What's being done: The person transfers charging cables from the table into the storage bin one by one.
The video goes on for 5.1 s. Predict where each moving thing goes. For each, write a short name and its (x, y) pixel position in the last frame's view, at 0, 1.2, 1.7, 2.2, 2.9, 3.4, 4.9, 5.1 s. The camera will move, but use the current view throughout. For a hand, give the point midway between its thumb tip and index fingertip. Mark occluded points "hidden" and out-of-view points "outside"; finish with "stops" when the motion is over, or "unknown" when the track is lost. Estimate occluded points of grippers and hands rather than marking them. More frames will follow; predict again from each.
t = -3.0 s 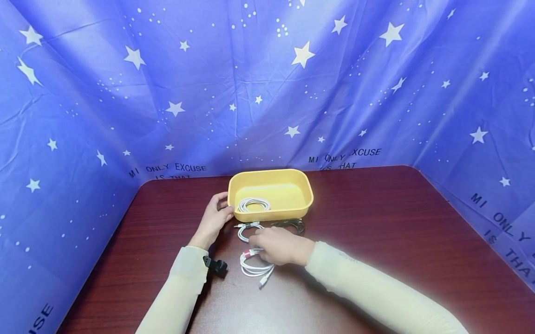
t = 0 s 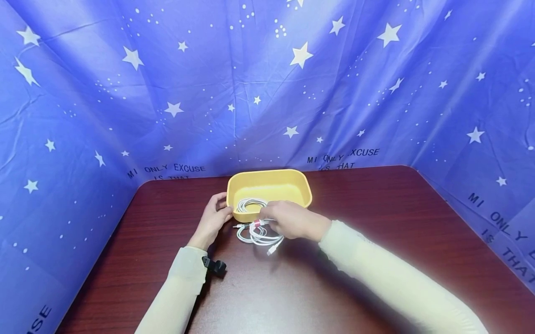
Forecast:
coiled white cable with red ties: (266, 233) (279, 201) (279, 196) (281, 195) (283, 198) (283, 202) stops
right hand: (272, 223) (287, 193) (289, 187) (292, 185) (290, 191) (285, 199) (291, 200) (290, 200)

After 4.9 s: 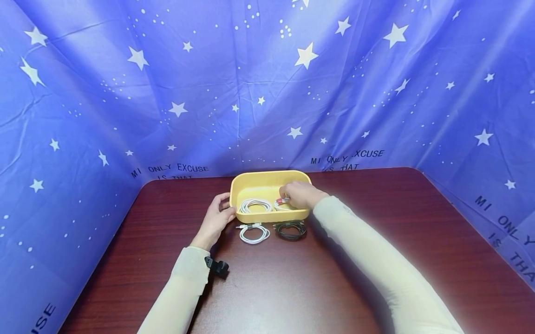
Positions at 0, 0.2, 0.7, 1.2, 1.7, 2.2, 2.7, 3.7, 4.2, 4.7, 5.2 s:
right hand: (295, 201) (293, 201) (292, 201) (289, 198) (289, 197) (293, 196) (295, 197) (300, 198) (301, 200) (304, 202) (311, 197)

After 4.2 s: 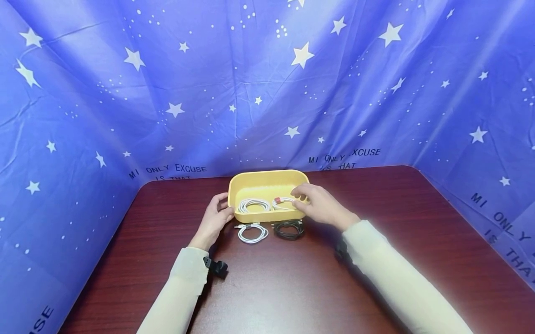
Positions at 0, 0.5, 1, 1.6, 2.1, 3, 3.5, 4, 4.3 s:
right hand: (299, 199) (302, 201) (308, 196) (313, 194) stops

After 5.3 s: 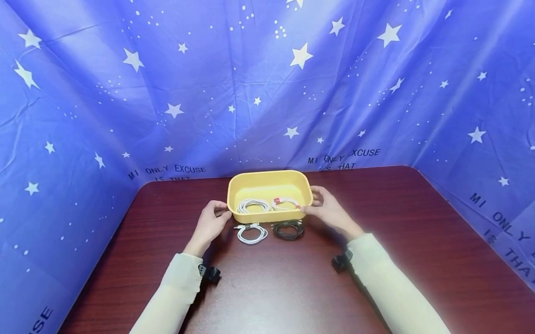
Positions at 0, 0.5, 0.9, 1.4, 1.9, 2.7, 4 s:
left hand: (234, 210) (237, 221) (245, 228) (250, 231) (252, 232) (255, 236) (257, 238)

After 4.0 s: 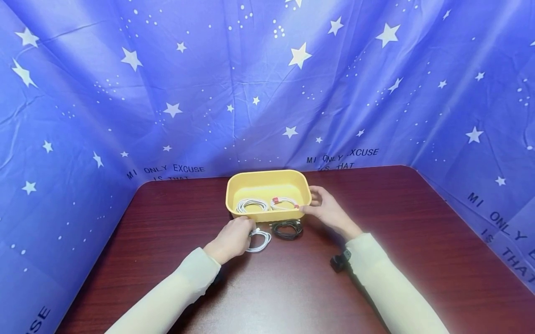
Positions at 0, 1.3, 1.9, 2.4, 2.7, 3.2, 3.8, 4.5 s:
coiled plain white cable: (257, 240) (256, 241) (257, 239) (254, 228) (253, 219) (254, 207) (252, 198) (250, 193)
left hand: (256, 237) (256, 236) (255, 234) (254, 222) (254, 213) (257, 202) (256, 192) (261, 190)

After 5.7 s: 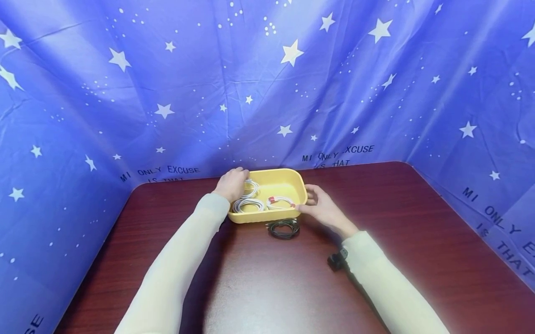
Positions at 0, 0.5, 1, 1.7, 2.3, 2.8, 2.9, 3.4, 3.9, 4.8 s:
left hand: (251, 182) (252, 181) (252, 186) (252, 189) (251, 188) (259, 187) (260, 188) (263, 192) (270, 199) (275, 205)

